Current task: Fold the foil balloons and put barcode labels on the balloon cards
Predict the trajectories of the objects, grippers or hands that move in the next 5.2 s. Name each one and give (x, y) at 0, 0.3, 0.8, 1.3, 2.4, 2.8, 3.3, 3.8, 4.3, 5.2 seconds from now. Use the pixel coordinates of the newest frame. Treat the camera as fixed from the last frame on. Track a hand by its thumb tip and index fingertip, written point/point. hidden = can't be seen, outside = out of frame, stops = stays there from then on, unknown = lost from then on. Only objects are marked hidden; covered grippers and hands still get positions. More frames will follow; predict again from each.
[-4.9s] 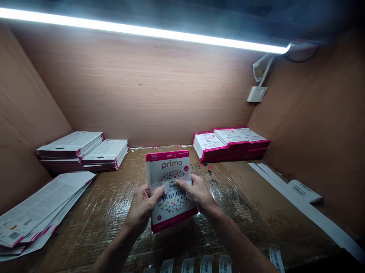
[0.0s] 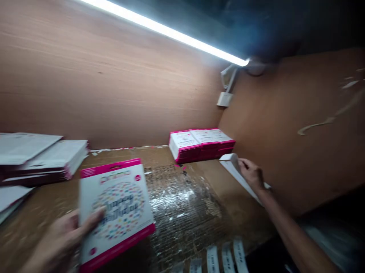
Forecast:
bundle of pink balloon cards: (116, 211) (125, 217) (116, 222) (106, 221) (135, 211) (132, 219) (132, 214) (135, 205) (127, 212) (131, 212)
white paper strip: (246, 173) (184, 204) (150, 214) (139, 207) (137, 209) (135, 214) (134, 209) (135, 204) (128, 211) (130, 211)
left hand: (111, 206)/(113, 210) (117, 214)/(122, 214) (103, 219)/(113, 217) (92, 221)/(103, 213) (81, 226)/(117, 220) (89, 220)/(100, 221) (85, 225)/(99, 223) (58, 213)/(79, 214) (101, 213)/(111, 198) (110, 212)/(123, 207)
right hand: (240, 162)/(238, 162) (152, 191)/(158, 200) (144, 200)/(150, 207) (138, 200)/(145, 199) (150, 208)/(145, 203) (147, 211)/(141, 208) (146, 206)/(143, 208) (147, 202)/(143, 202) (141, 208)/(138, 209) (144, 206)/(145, 211)

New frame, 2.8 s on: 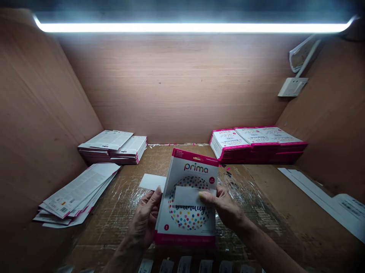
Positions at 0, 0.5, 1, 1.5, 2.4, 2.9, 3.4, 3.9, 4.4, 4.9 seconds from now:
bundle of pink balloon cards: (189, 199) (188, 195) (188, 189) (184, 193) (186, 194) (183, 197) (186, 201) (186, 202) (190, 202) (199, 204)
white paper strip: (191, 196) (189, 192) (189, 189) (184, 193) (185, 193) (182, 196) (184, 199) (184, 199) (190, 197) (199, 199)
left hand: (162, 191)/(165, 194) (160, 193)/(165, 195) (139, 182)/(153, 185) (167, 188)/(170, 179) (173, 189)/(180, 188) (173, 196)/(178, 197) (172, 194)/(182, 201) (180, 200)/(185, 197) (182, 199)/(183, 203) (200, 202)/(194, 205)
right hand: (201, 196)/(194, 193) (198, 192)/(193, 194) (200, 189)/(195, 189) (195, 192)/(190, 193) (197, 192)/(196, 197) (194, 195)/(192, 196) (195, 196)/(195, 199) (196, 198)/(196, 203) (270, 229)/(258, 223) outside

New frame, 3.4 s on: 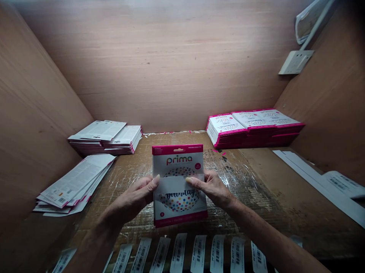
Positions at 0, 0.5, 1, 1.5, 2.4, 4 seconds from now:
bundle of pink balloon cards: (179, 186) (179, 187) (184, 187) (192, 188) (178, 178) (204, 126)
white paper strip: (177, 184) (177, 185) (184, 183) (192, 183) (176, 175) hidden
white barcode label: (297, 242) (297, 242) (297, 242) (315, 255) (180, 173) hidden
left hand: (164, 180)/(175, 186) (173, 186)/(179, 182) (176, 184)/(177, 188) (193, 186)/(188, 189) (174, 175)/(174, 181) (101, 200)/(105, 202)
right hand: (188, 181)/(189, 184) (189, 182)/(190, 187) (260, 206)/(250, 202) (316, 240)/(322, 246) (186, 170)/(194, 170) (179, 127)/(185, 123)

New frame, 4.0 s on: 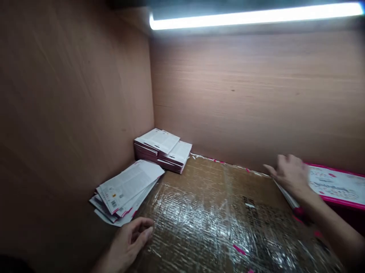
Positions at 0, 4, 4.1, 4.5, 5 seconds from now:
bundle of pink balloon cards: (297, 176) (328, 176) stops
right hand: (250, 162)/(256, 159) outside outside outside outside

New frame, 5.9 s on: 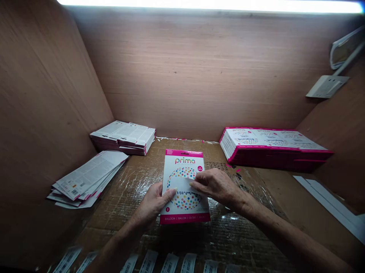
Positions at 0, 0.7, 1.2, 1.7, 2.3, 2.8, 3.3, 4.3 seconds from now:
bundle of pink balloon cards: (184, 187) (188, 181) (210, 191) (205, 185) (200, 189) (199, 192) (198, 192) outside
white paper strip: (185, 185) (190, 183) (210, 192) (201, 183) (198, 191) (197, 194) (196, 193) outside
white barcode label: (68, 259) (68, 259) (68, 259) (68, 259) (68, 259) (68, 259) (68, 259) outside
left hand: (180, 190)/(182, 187) (181, 187)/(179, 181) (171, 187)/(195, 189) (158, 175)/(182, 185) (187, 182)/(191, 186) (189, 184)/(191, 192) (190, 186)/(187, 191) outside
right hand: (193, 183)/(202, 192) (208, 183)/(208, 185) (227, 196)/(218, 186) (212, 186)/(206, 185) (209, 194)/(204, 190) (210, 196)/(203, 193) (206, 195)/(200, 192) outside

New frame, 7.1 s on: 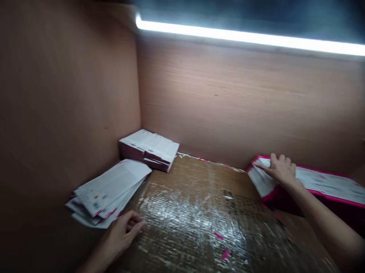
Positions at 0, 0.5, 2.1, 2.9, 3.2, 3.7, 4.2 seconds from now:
bundle of pink balloon cards: hidden hidden (138, 139) (206, 223) (200, 219) (206, 212) (213, 205)
left hand: (148, 221)/(143, 224) (144, 219)/(135, 227) (141, 216)/(134, 226) (197, 229)/(195, 228) (193, 224)/(190, 222) unknown
right hand: (246, 158)/(252, 156) (145, 159)/(151, 152) (130, 146)/(132, 141) (245, 205)/(220, 178) (187, 178)/(187, 160) (170, 163)/(167, 162) (259, 193)/(242, 198)

